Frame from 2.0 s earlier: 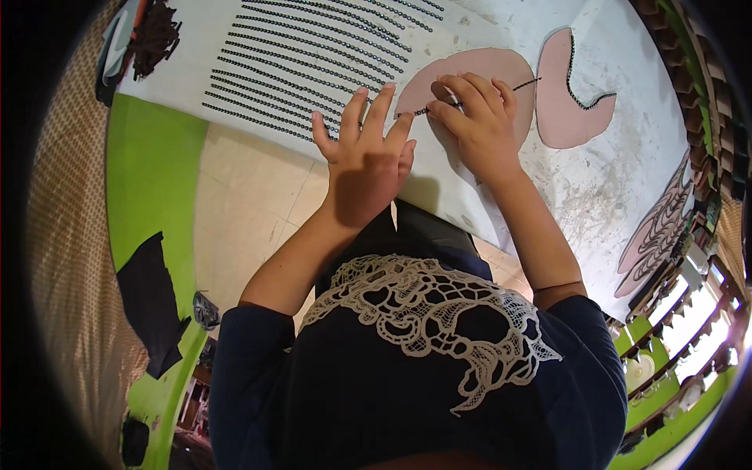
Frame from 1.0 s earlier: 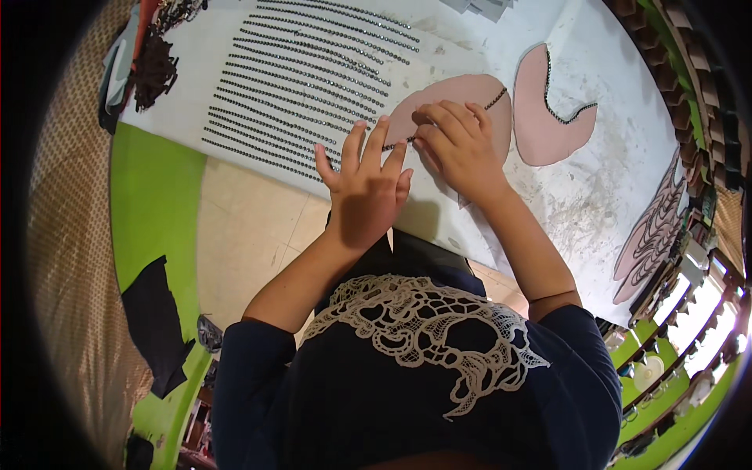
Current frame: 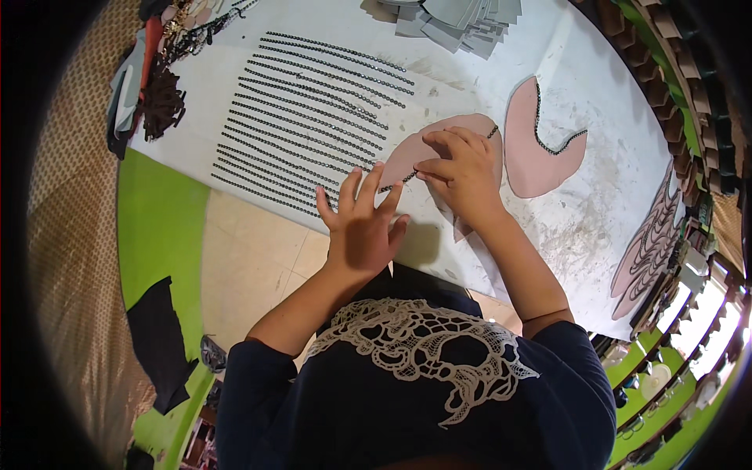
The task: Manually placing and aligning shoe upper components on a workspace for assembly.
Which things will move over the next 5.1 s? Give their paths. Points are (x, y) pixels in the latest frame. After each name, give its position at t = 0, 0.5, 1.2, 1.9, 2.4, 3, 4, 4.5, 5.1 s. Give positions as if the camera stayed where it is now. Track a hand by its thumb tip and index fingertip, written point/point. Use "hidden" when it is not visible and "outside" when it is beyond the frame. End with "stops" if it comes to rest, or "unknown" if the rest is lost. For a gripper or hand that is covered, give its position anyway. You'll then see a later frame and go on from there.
left hand: (399, 219)/(397, 187) (403, 210)/(411, 180) (413, 216)/(403, 180) (411, 209)/(415, 175) (414, 202)/(412, 170) (413, 205)/(414, 168) (419, 198)/(423, 164) (424, 200)/(420, 165) (432, 203)/(427, 162)
right hand: (422, 179)/(421, 169) (426, 179)/(422, 170) (424, 175)/(426, 168) (428, 169)/(428, 163) (435, 166)/(436, 158) (436, 167)/(436, 159) (443, 164)/(446, 158) (451, 161)/(452, 152) (449, 168)/(455, 161)

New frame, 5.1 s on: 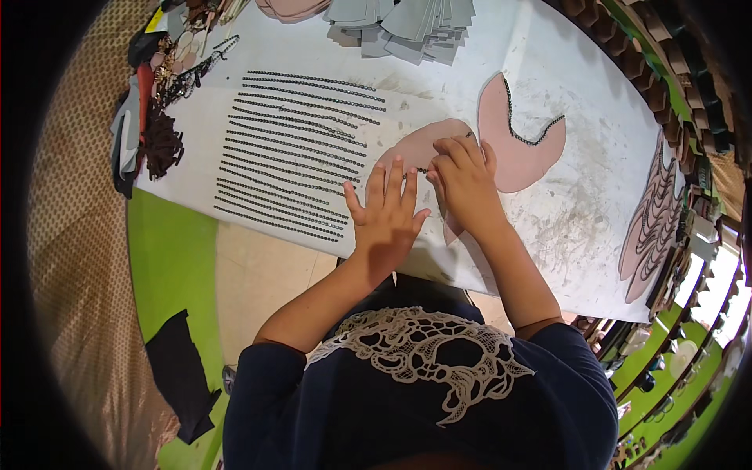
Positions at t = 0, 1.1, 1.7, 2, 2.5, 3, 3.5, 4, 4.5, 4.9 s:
left hand: (422, 211)/(411, 172) (420, 205)/(420, 169) (421, 204)/(423, 169) (422, 209)/(421, 169) (431, 208)/(431, 172) (432, 207)/(431, 174) (435, 214)/(443, 179) (433, 214)/(442, 180) (436, 215)/(441, 179) (436, 215)/(449, 189)
right hand: (432, 174)/(437, 167) (437, 177)/(439, 169) (445, 182)/(450, 174) (443, 180)/(447, 175) (448, 185)/(455, 177) (450, 194)/(460, 190) (451, 194)/(458, 192) (460, 198)/(465, 191) (456, 200)/(464, 199) (456, 202)/(461, 201)

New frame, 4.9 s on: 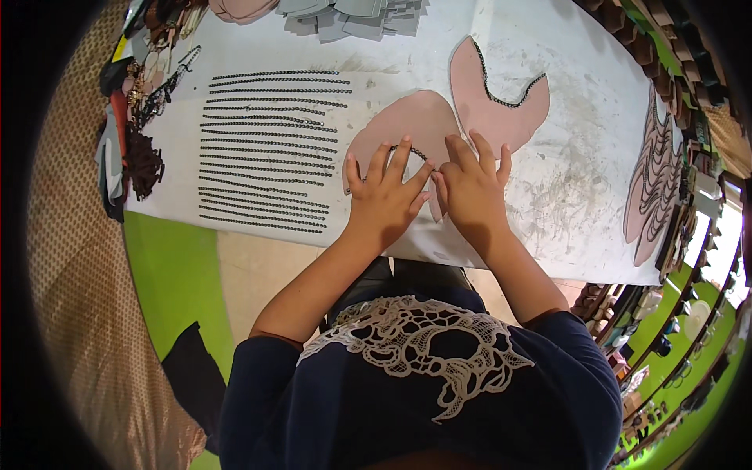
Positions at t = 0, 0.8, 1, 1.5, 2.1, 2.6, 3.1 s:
left hand: (422, 193)/(432, 164) (413, 189)/(429, 164) (417, 188)/(428, 162) (411, 187)/(430, 174) (404, 191)/(429, 175) (410, 192)/(431, 180) (412, 194)/(427, 188)
right hand: (440, 177)/(446, 175) (443, 187)/(448, 183) (439, 189)/(444, 185) (441, 191)/(444, 185) (439, 198)/(446, 194) (437, 199)/(441, 199) (443, 213)/(440, 208)

